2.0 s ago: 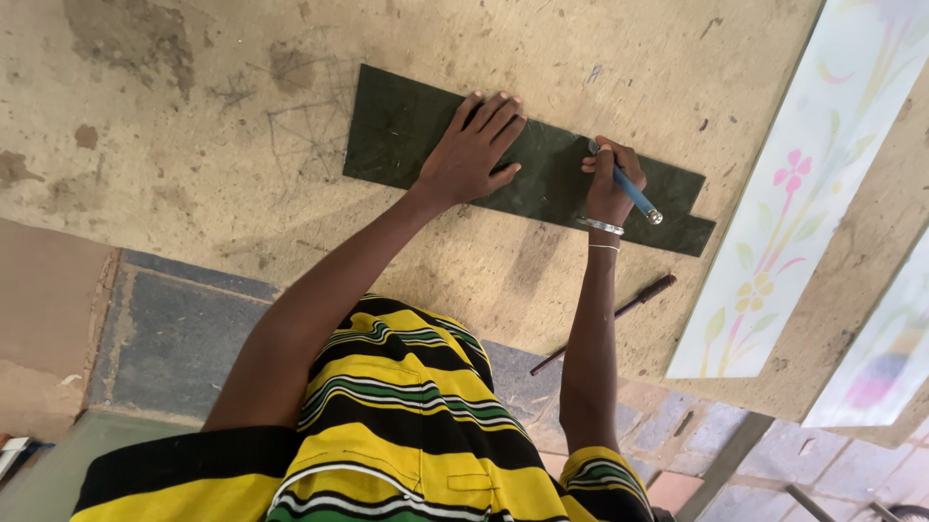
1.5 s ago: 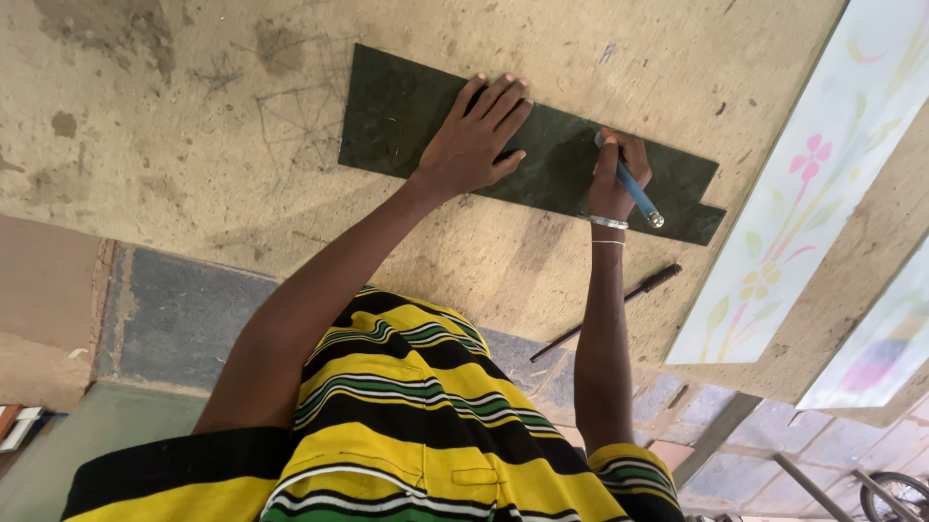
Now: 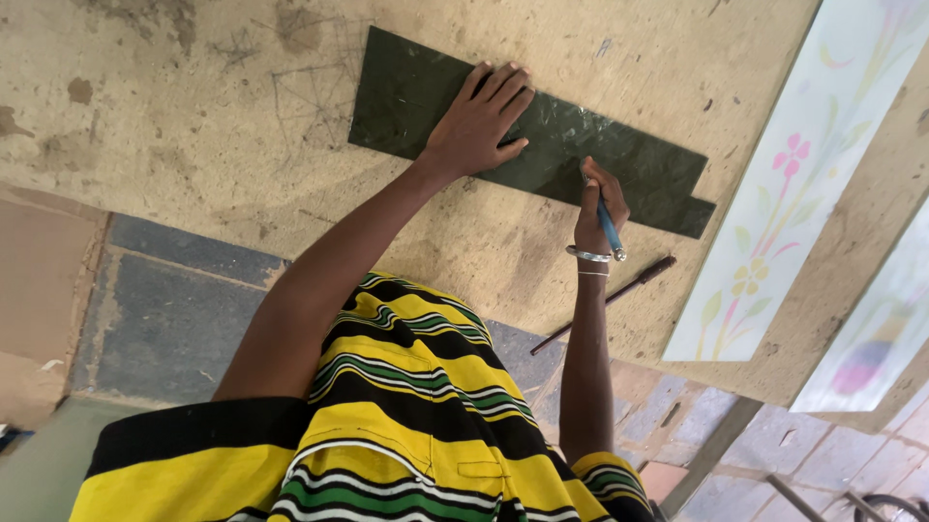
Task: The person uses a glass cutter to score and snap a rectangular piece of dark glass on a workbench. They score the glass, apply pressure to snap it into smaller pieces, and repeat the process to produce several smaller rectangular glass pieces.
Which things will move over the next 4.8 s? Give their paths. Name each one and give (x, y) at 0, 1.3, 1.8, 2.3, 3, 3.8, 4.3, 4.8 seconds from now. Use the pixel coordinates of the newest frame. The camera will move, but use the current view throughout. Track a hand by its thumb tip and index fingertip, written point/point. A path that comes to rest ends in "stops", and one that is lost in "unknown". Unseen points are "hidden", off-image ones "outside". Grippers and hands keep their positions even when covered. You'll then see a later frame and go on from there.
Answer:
blue glass cutter: (605, 218) (534, 281) (444, 237) (447, 212) (450, 218) (449, 215) (451, 215) (563, 250)
dark brown rod-shaped tool: (608, 302) (608, 302) (608, 302) (624, 295) (566, 183) (545, 232) (588, 284) (592, 296)
left hand: (525, 141)/(527, 88) (480, 139)/(479, 65) (488, 152)/(484, 80) (437, 211)/(436, 181) (444, 228)/(441, 213) (446, 226)/(443, 213) (447, 226)/(443, 212) (542, 265)/(550, 253)
right hand: (595, 182)/(588, 165) (514, 265)/(502, 265) (440, 248)/(426, 254) (615, 289)/(632, 302) (562, 225)/(574, 196) (542, 269)/(552, 245) (568, 313)/(581, 296) (552, 266)/(542, 252)

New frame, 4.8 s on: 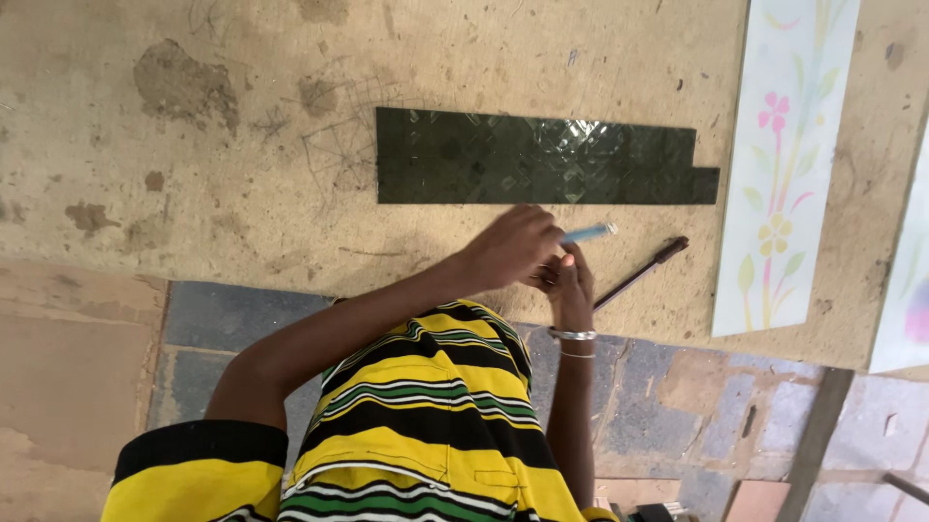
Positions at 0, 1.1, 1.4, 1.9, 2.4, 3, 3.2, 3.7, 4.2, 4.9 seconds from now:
blue glass cutter: (566, 238) (551, 169) (547, 164) (546, 166) (544, 163) (534, 270) (577, 275) (525, 237) (316, 156) (277, 209)
dark brown rod-shaped tool: (626, 286) (626, 286) (626, 286) (626, 286) (626, 286) (626, 286) (626, 286) (626, 286) (609, 295) (483, 199)
left hand: (547, 251)/(552, 238) (479, 179)/(470, 130) (479, 178)/(471, 129) (480, 175)/(472, 126) (480, 175)/(472, 126) (482, 171)/(473, 122) (479, 170)/(469, 124) (528, 243)/(533, 206) (346, 148)/(330, 141) (313, 170)/(284, 151)
right hand: (561, 259)/(550, 248) (541, 150)/(540, 130) (533, 141)/(532, 116) (530, 138)/(523, 120) (532, 138)/(522, 119) (512, 241)/(508, 234) (569, 259)/(550, 248) (496, 233)/(503, 223) (596, 292)/(619, 295) (497, 236)/(500, 208)

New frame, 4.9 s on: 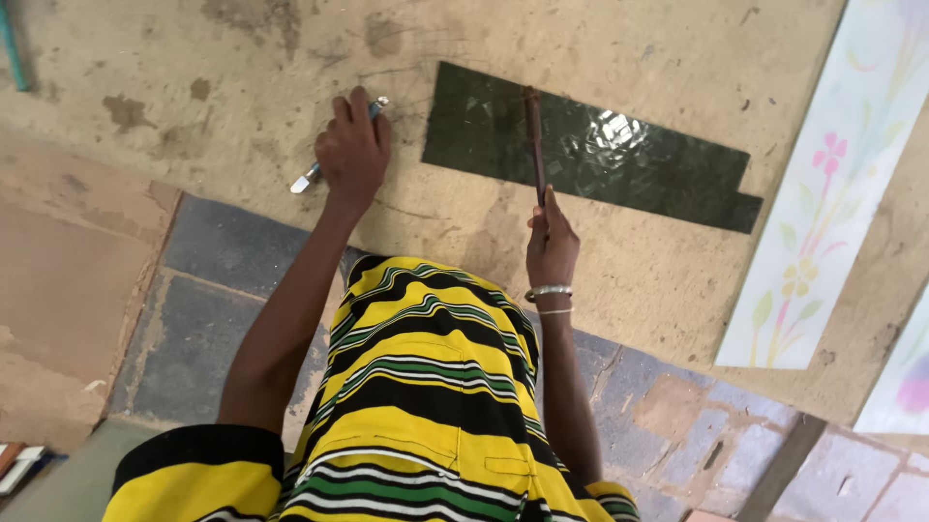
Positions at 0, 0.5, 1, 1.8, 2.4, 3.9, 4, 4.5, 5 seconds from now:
blue glass cutter: (340, 145) (346, 141) (346, 136) (450, 164) (569, 177) (558, 136) (554, 136) (540, 146) (531, 182)
dark brown rod-shaped tool: (540, 174) (538, 158) (522, 231) (643, 298) stops
left hand: (381, 114)/(359, 89) (383, 110)/(365, 90) (383, 104)/(366, 86) (474, 166)/(488, 138) (480, 171)/(476, 145) (394, 123)/(387, 104) (395, 123)/(387, 104) (396, 122)/(388, 104) (402, 126)/(394, 110)
right hand: (545, 213)/(553, 187) (543, 194)/(546, 164) (527, 267)/(535, 239) (539, 246)/(564, 214) (550, 147)/(545, 129) (543, 110)/(535, 93) (542, 110)/(536, 89) (535, 110)/(527, 92) (525, 146)/(515, 134)

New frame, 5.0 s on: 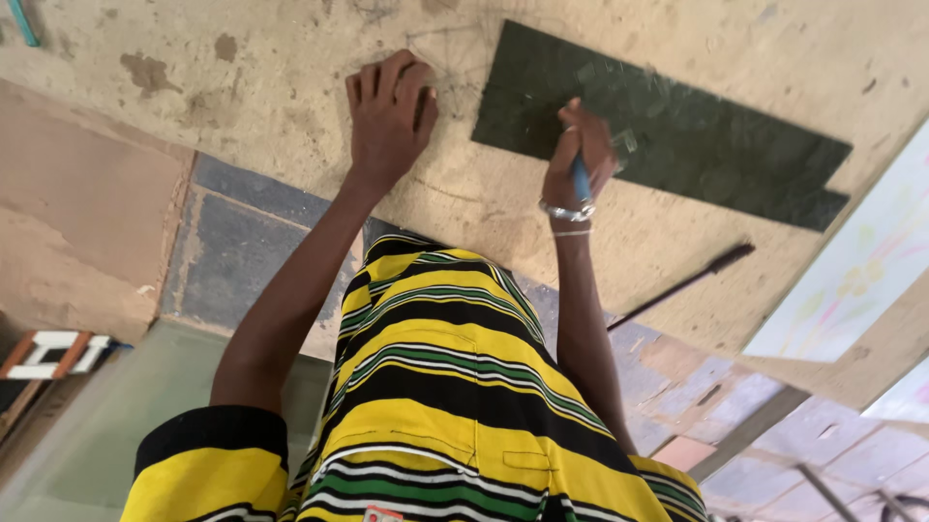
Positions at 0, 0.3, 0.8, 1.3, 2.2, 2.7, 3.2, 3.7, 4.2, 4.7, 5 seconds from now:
blue glass cutter: (578, 171) (567, 272) (626, 254) (594, 211) (598, 171) (557, 97) (549, 88) (562, 97) (552, 102) (604, 174) (617, 207)
longer dark glass strip: (660, 167) (660, 167) (660, 167) (660, 167) (660, 167) (660, 167) (660, 167) (660, 167) (660, 167) (655, 192) (654, 206)
left hand: (432, 91)/(424, 72) (422, 82)/(419, 68) (414, 86)/(413, 70) (408, 91)/(405, 78) (409, 81)/(404, 71) (407, 88)/(402, 73) (409, 82)/(404, 67) (411, 79)/(405, 62) (410, 79)/(404, 63) (413, 69)/(404, 53) (432, 107)/(417, 63)
right hand: (577, 128)/(567, 111) (554, 227)/(543, 220) (634, 230)/(607, 222) (584, 196)/(568, 182) (591, 152)/(576, 131) (538, 77)/(538, 48) (541, 60)/(531, 36) (547, 71)/(537, 51) (542, 72)/(532, 61) (587, 121)/(566, 108) (616, 177)/(594, 168)

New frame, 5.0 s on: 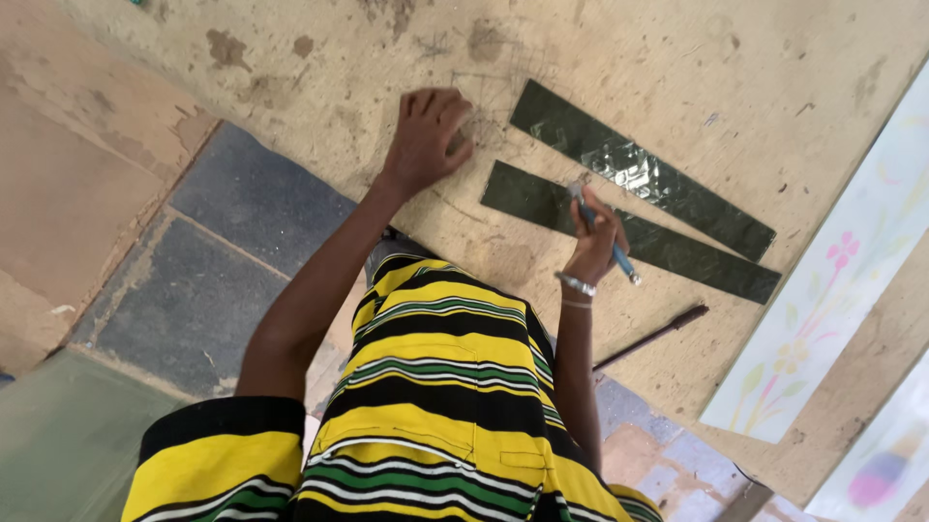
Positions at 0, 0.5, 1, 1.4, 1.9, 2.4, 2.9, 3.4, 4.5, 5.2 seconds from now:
blue glass cutter: (605, 236) (606, 287) (602, 282) (599, 271) (570, 259) (639, 319) (754, 336) (745, 326) (636, 356) (648, 278)
dark brown rod-shaped tool: (646, 339) (646, 339) (646, 339) (646, 339) (646, 339) (646, 339) (646, 339) (646, 339) (628, 342) (639, 250)
longer dark glass strip: (634, 236) (636, 229) (648, 227) (644, 226) (653, 217) (656, 226) (654, 236) (625, 227) stops
left hand: (469, 141)/(466, 105) (500, 199)/(495, 137) (504, 186)/(501, 129) (509, 184)/(499, 114) (510, 181)/(513, 113) (518, 183)/(524, 118) (525, 172)/(522, 120) (518, 171)/(520, 123) (517, 166)/(518, 133) (566, 263)/(564, 253)
right hand: (606, 212)/(589, 204) (615, 275)/(595, 258) (602, 267)/(583, 251) (607, 256)/(581, 232) (558, 239)/(542, 241) (638, 295)/(629, 293) (747, 314)/(735, 316) (736, 305)/(736, 303) (598, 336)/(593, 348) (598, 244)/(588, 242)

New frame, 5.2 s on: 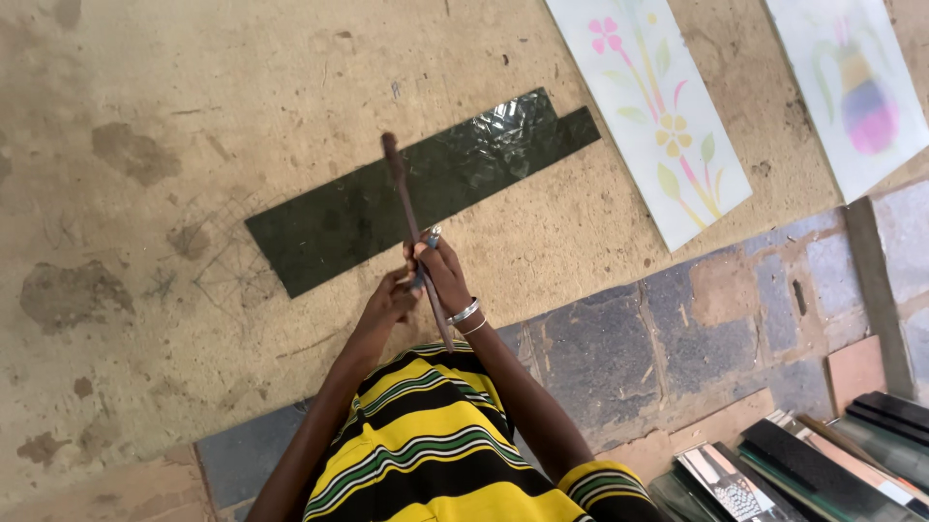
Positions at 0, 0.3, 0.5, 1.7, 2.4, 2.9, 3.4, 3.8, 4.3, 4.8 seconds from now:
blue glass cutter: (424, 261) (419, 286) (376, 286) (222, 291) (149, 294) stops
dark brown rod-shaped tool: (415, 239) (441, 231) (551, 176) (498, 218) (557, 242) stops
left hand: (413, 286)/(416, 274) (410, 317)/(412, 307) (369, 314)/(361, 303) (223, 316)/(209, 313) (245, 292)/(208, 282) (309, 287)/(264, 271) (314, 277)/(269, 261) (310, 280)/(267, 262) (287, 275)/(261, 268) (267, 270)/(263, 274)
right hand: (421, 247)/(415, 252) (442, 238)/(438, 243) (542, 197)/(535, 201) (493, 249)/(489, 230) (539, 252)/(545, 252) (567, 172)/(570, 165) (583, 134)/(591, 116) (587, 124)/(596, 117) (620, 123)/(614, 123) (619, 137)/(623, 129)

